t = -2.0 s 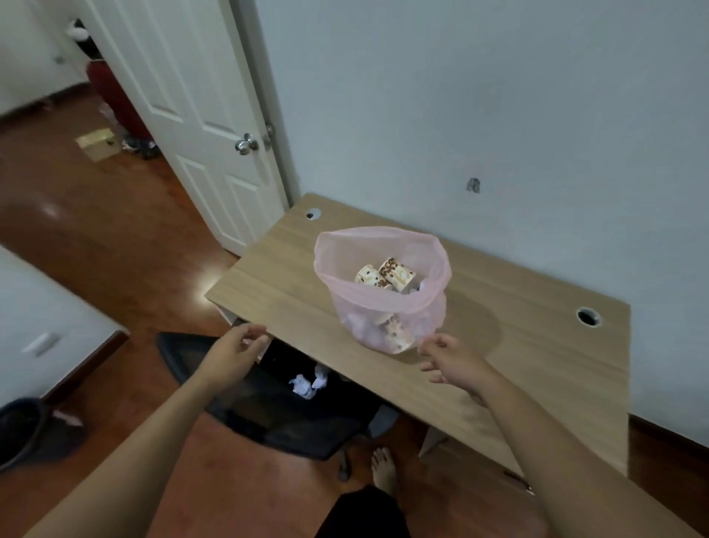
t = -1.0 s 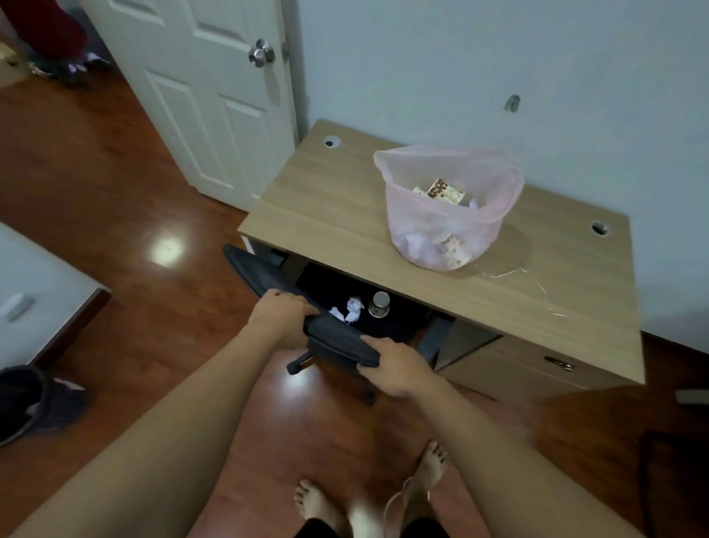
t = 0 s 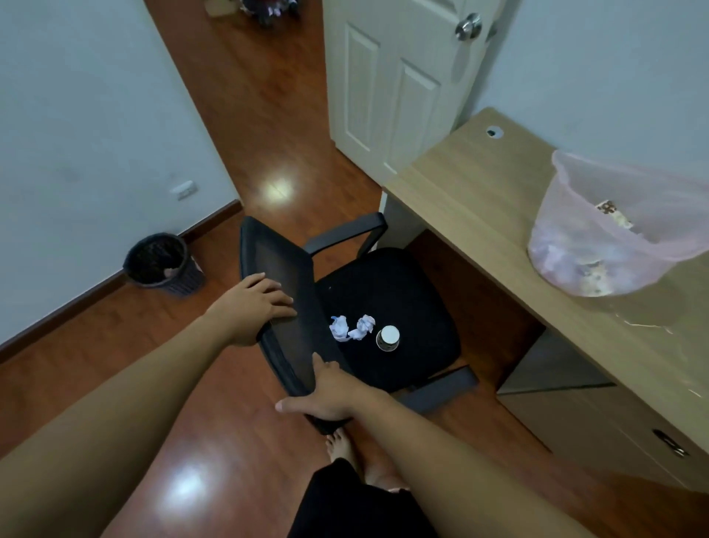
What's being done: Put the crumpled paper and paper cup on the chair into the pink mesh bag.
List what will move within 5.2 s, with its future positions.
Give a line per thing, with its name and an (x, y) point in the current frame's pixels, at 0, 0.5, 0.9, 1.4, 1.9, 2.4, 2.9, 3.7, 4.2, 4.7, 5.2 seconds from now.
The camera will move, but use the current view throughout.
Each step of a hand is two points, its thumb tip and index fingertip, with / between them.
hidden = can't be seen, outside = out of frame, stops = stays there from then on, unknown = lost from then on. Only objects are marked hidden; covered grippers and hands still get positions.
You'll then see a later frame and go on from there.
pink mesh bag: (609, 225) (609, 225) (609, 225) (613, 226) (578, 232) (463, 216) (404, 260) (388, 275) stops
patterned paper cup: (388, 338) (388, 338) (388, 338) (388, 338) (388, 338) (388, 338) (388, 338) (384, 340) (432, 309) (388, 265) (376, 271)
left hand: (265, 330)/(297, 313) (235, 338)/(280, 297) (401, 261)/(388, 258) (589, 182)/(573, 209) (570, 200)/(568, 206) (439, 182)/(440, 184) (367, 228)/(376, 255) (404, 332)/(387, 318) (420, 290)/(417, 282) (392, 259)/(383, 248) (341, 300)/(337, 294)
right hand: (275, 407)/(319, 352) (284, 370)/(308, 366) (474, 239)/(474, 259) (677, 168)/(676, 159) (631, 175)/(627, 190) (539, 160)/(530, 190) (455, 202)/(452, 194) (432, 210)/(432, 191) stops

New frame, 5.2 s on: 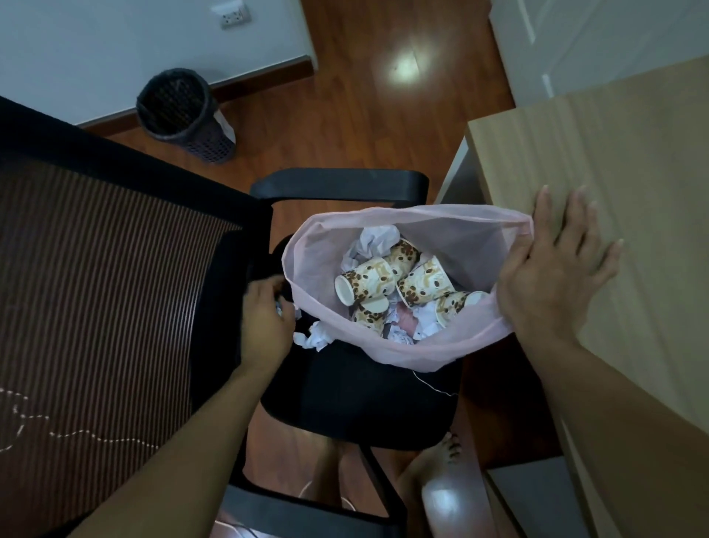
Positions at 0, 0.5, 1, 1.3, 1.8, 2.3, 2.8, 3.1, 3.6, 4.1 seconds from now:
pink mesh bag: (403, 286) (407, 282) (423, 286) (413, 286) (439, 275) (439, 272) (420, 278) (418, 285) (415, 286) (414, 293)
crumpled white paper ball: (279, 307) (287, 299) (366, 232) (423, 323) stops
crumpled white paper ball: (315, 336) (315, 336) (312, 308) (310, 292) (307, 265) (308, 287) (266, 207) (385, 249) (399, 314) (399, 314)
left hand: (283, 300)/(285, 286) (292, 311)/(282, 284) (381, 259)/(375, 214) (305, 214)/(316, 210) (334, 300)/(321, 257) (318, 295)/(309, 281) (269, 203)/(266, 177) (388, 243)/(399, 215) (355, 232)/(326, 197) (319, 245)/(303, 299)
right hand: (534, 236)/(562, 188) (535, 232)/(560, 194) (536, 233)/(561, 193) (535, 233)/(560, 193) (527, 229)/(550, 196) (533, 233)/(557, 199) (532, 234)/(555, 195) (533, 233)/(557, 195) (532, 236)/(559, 195) (538, 228)/(541, 200)

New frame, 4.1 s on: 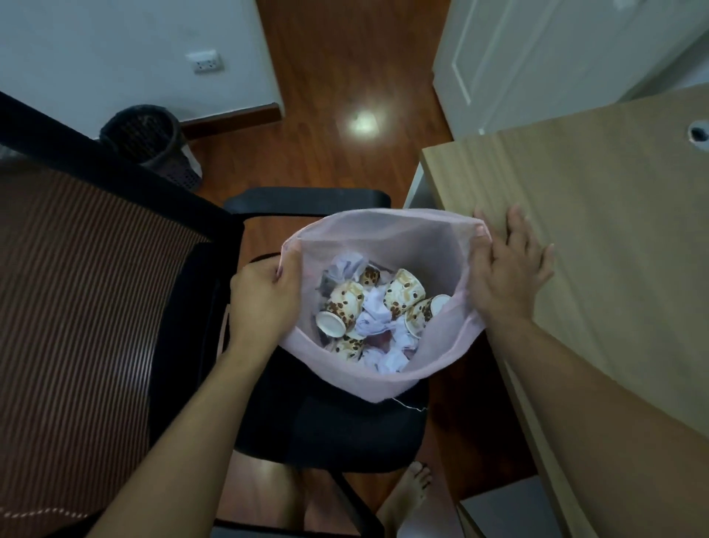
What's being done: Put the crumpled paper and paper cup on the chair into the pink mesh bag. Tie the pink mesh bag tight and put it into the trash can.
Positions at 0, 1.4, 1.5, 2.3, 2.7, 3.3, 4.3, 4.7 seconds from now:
black office chair: (199, 344) (199, 344) (199, 344) (199, 344) (198, 362) (227, 360) (394, 408) (457, 439)
pink mesh bag: (382, 302) outside outside outside stops
left hand: (295, 245)/(279, 297) outside outside (9, 195)/(143, 175) outside outside (282, 452)/(361, 422) (438, 511)/(524, 434)

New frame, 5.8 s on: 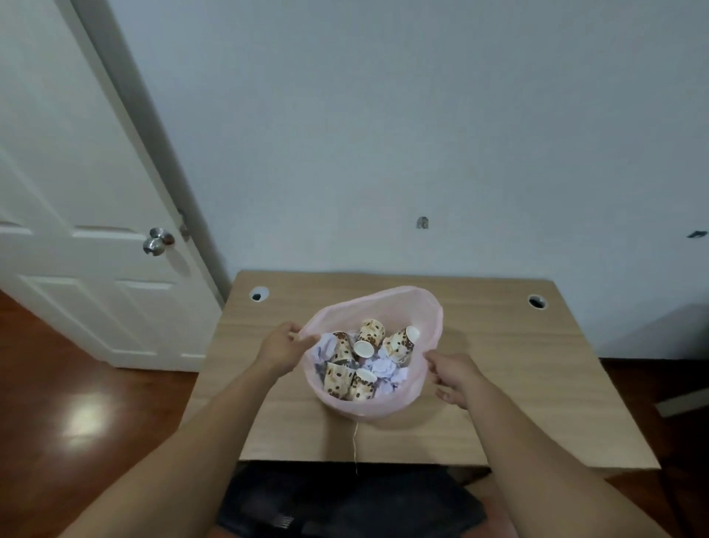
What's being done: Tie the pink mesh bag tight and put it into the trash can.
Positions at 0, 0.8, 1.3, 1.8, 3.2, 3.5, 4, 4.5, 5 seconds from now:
pink mesh bag: (371, 351) (349, 369) (344, 364) (349, 348) (354, 354) (352, 359) (346, 374) (351, 368) (360, 367)
left hand: (318, 335)/(305, 337) (257, 322)/(264, 334) (242, 315)/(256, 306) (249, 322)/(271, 310) (257, 292)/(274, 297) (270, 275)/(284, 290) (387, 331)/(379, 323) (365, 316)/(349, 335) (318, 274)/(336, 289)
right hand: (424, 358)/(426, 367) (448, 368)/(456, 366) (450, 349)/(441, 355) (443, 330)/(425, 328) (440, 297)/(424, 297) (409, 273)/(428, 301) (388, 265)/(379, 294) (359, 285)/(368, 296) (409, 275)/(394, 288)

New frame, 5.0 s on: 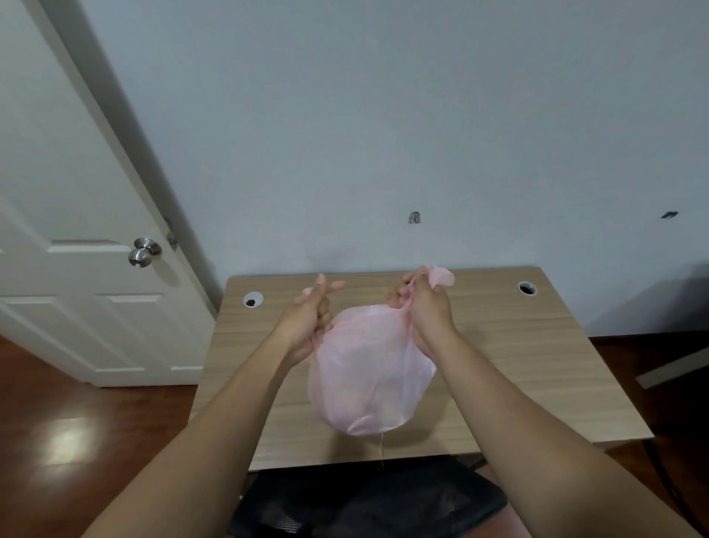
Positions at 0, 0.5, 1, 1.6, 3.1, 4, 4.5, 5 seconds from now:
pink mesh bag: (371, 366) (359, 376) (358, 358) (369, 372) (355, 379) (348, 392) (346, 403) (357, 395)
left hand: (325, 276)/(343, 290) (303, 257)/(338, 266) (327, 274)/(356, 286) (351, 293)/(368, 299) (348, 305)/(361, 297) (341, 305)/(348, 316) (339, 309)/(345, 323) (333, 321)/(340, 331)
right hand: (417, 271)/(403, 285) (337, 319)/(370, 330) (353, 285)/(348, 296) (385, 292)/(373, 302) (363, 312)/(370, 331) (363, 346)/(344, 344) (352, 362)/(347, 350) (357, 326)/(366, 356)

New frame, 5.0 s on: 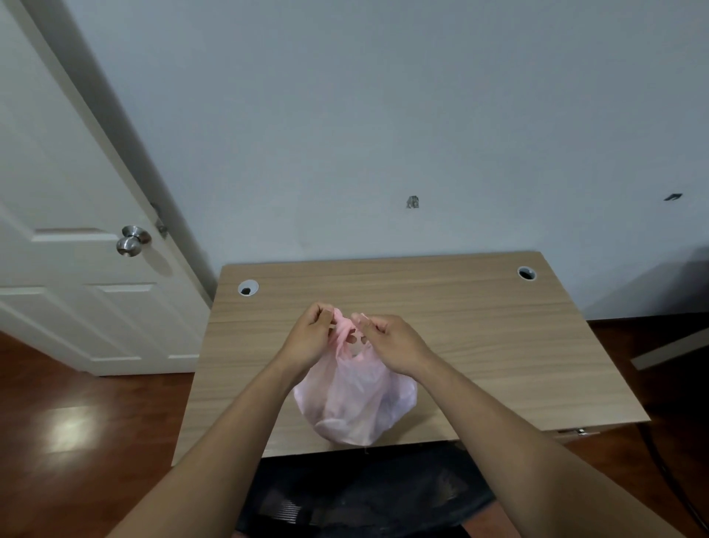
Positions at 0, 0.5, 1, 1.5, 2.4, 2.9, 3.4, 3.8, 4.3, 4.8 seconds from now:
pink mesh bag: (354, 386) (349, 376) (353, 374) (363, 373) (363, 368) (362, 357) (354, 360) (362, 378) (349, 388) (374, 385)
left hand: (330, 311)/(337, 321) (306, 345)/(318, 348) (293, 318)/(303, 330) (362, 314)/(364, 322) (356, 323)/(362, 317) (330, 310)/(341, 314) (337, 308)/(331, 306) (353, 317)/(359, 316) (348, 327)/(356, 325) (359, 332)/(353, 336)
right hand: (354, 315)/(364, 346) (376, 332)/(383, 361) (384, 321)/(380, 341) (374, 288)/(357, 307) (376, 311)/(380, 331) (378, 310)/(367, 317) (371, 315)/(364, 334) (374, 321)/(369, 324) (351, 341)/(338, 326) (373, 322)/(384, 332)

